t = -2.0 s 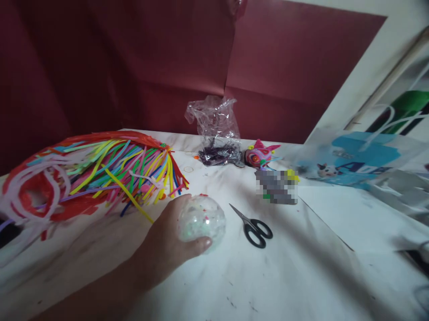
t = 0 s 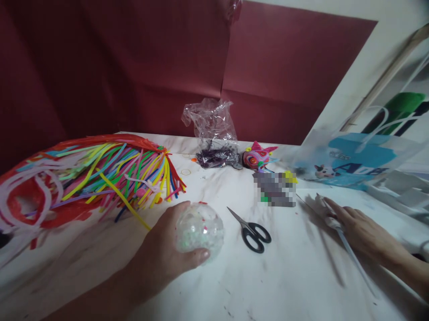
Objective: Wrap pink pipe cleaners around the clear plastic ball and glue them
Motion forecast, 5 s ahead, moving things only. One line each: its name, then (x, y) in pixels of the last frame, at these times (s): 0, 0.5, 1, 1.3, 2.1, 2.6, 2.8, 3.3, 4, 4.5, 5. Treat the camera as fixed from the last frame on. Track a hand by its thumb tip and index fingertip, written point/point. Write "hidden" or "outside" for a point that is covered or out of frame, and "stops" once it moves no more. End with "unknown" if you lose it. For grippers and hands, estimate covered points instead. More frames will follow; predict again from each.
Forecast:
clear plastic ball: (200, 232) (190, 222) (200, 235) (206, 243) (224, 260) (219, 266) (218, 265) (221, 270) (222, 267) (220, 264) (218, 256)
left hand: (200, 247)/(189, 206) (194, 235)/(183, 198) (203, 256)/(189, 208) (210, 278)/(198, 212) outside/(200, 214) outside/(202, 214) outside/(200, 209) outside/(205, 215) outside/(204, 213) (212, 316)/(202, 211) (215, 309)/(203, 211)

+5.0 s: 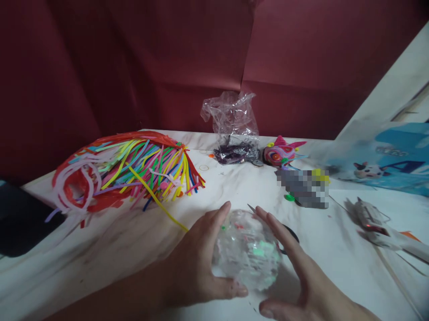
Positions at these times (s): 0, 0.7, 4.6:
clear plastic ball: (247, 251) (243, 247) (270, 214)
left hand: (245, 301)/(228, 205) (236, 287)/(228, 205) (417, 259)/(333, 238)
right hand: (260, 285)/(266, 217) (260, 270)/(264, 216) outside

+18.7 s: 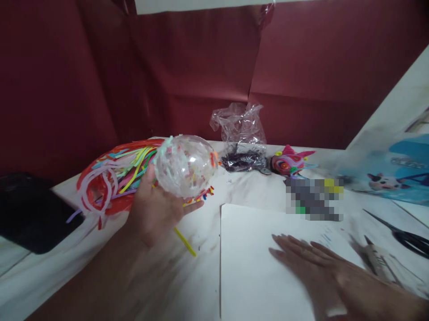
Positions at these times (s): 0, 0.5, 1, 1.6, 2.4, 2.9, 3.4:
clear plastic ball: (186, 166) (245, 218) (274, 240) (265, 242) (267, 239) (256, 236) (253, 234)
white sheet of paper: (282, 267) (303, 251) stops
left hand: (156, 162)/(185, 160) (222, 211)/(236, 200) (258, 253)/(261, 222) (249, 268)/(231, 217) (248, 278)/(237, 231) (246, 273)/(233, 243) (228, 233)/(214, 202)
right hand: (326, 317)/(276, 249) (289, 261)/(282, 203) (313, 269)/(283, 202) (295, 265)/(285, 213) (299, 245)/(285, 203) (286, 243)/(269, 208) (277, 252)/(268, 212)

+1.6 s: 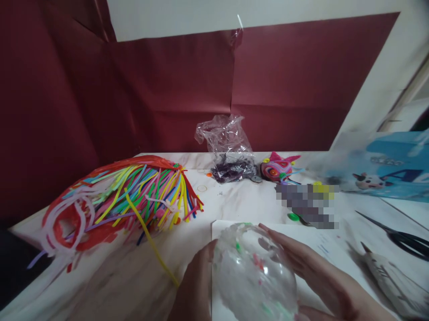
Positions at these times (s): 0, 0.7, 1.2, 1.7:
clear plastic ball: (255, 275) (257, 270) (247, 264) (242, 264)
left hand: (238, 312)/(219, 242) outside/(226, 259) (239, 313)/(224, 273) (213, 267)/(200, 226)
right hand: (289, 304)/(273, 235) (289, 280)/(272, 223) (277, 275)/(258, 229) (268, 287)/(258, 233)

